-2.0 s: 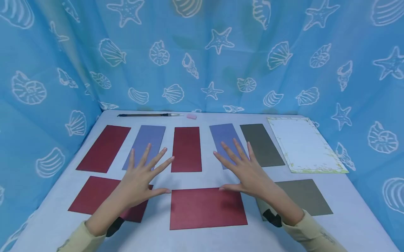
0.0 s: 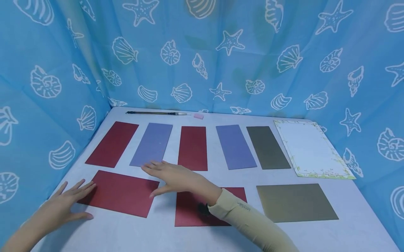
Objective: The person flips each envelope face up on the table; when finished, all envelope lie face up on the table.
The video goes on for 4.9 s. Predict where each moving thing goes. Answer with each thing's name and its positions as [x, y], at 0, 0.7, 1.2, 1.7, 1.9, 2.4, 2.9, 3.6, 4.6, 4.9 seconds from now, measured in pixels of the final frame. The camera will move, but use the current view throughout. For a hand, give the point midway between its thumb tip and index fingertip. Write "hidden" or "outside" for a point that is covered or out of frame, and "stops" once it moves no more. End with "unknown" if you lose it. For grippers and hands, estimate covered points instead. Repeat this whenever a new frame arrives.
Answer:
left hand: [103, 199] [106, 196] [103, 199] [94, 192] [93, 189] [91, 189] [93, 186] [90, 189] [102, 179] [103, 179]
right hand: [152, 180] [153, 187] [155, 184] [153, 188] [151, 190] [155, 193] [145, 183] [146, 177] [155, 177] [156, 177]

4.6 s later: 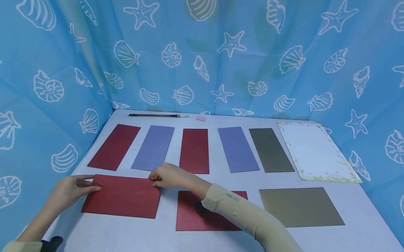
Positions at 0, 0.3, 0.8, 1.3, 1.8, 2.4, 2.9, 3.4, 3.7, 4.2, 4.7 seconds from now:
left hand: [104, 182] [104, 182] [113, 198] [114, 202] [114, 204] [145, 198] [182, 198] [196, 209] [197, 212] [194, 211] [195, 218]
right hand: [156, 180] [158, 180] [160, 192] [161, 195] [161, 194] [179, 188] [213, 183] [235, 189] [243, 195] [245, 201] [245, 202]

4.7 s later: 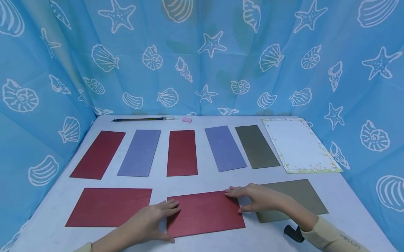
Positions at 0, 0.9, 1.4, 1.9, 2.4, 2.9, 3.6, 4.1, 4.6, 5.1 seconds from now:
red envelope: [205, 213] [205, 203] [203, 204] [201, 203] [202, 205] [201, 207] stops
left hand: [183, 220] [177, 203] [174, 197] [175, 190] [177, 189] [177, 191] [181, 202] [179, 214] [202, 209] [236, 211]
right hand: [233, 200] [239, 200] [237, 198] [237, 185] [234, 186] [231, 186] [234, 199] [236, 205] [249, 198] [271, 197]

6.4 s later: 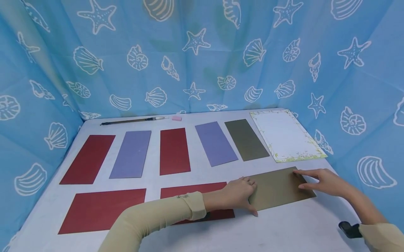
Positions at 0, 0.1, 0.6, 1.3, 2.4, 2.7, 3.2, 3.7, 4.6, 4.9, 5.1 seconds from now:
left hand: [259, 197] [258, 197] [257, 200] [260, 188] [254, 175] [253, 175] [251, 178] [247, 180] [249, 191] [248, 196] [248, 199]
right hand: [295, 177] [295, 178] [299, 178] [312, 180] [311, 180] [306, 173] [302, 171] [297, 171] [294, 179] [292, 184] [292, 185]

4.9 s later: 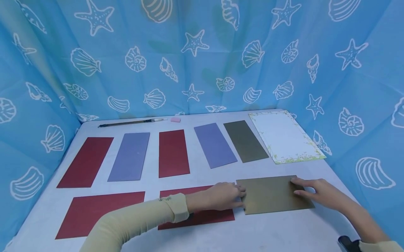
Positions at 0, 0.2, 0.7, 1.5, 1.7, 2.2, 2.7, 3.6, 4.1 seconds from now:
left hand: [247, 198] [247, 201] [240, 190] [246, 167] [247, 163] [250, 158] [254, 155] [249, 160] [251, 156]
right hand: [291, 185] [291, 186] [291, 180] [272, 148] [267, 143] [256, 134] [251, 130] [257, 129] [259, 126]

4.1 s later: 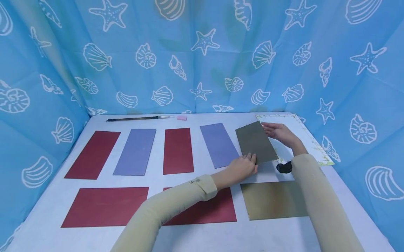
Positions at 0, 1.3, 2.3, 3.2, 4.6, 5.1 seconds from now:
left hand: [257, 158] [254, 151] [244, 150] [251, 162] [254, 172] [249, 174]
right hand: [267, 128] [256, 119] [253, 133] [253, 137] [255, 145] [253, 142]

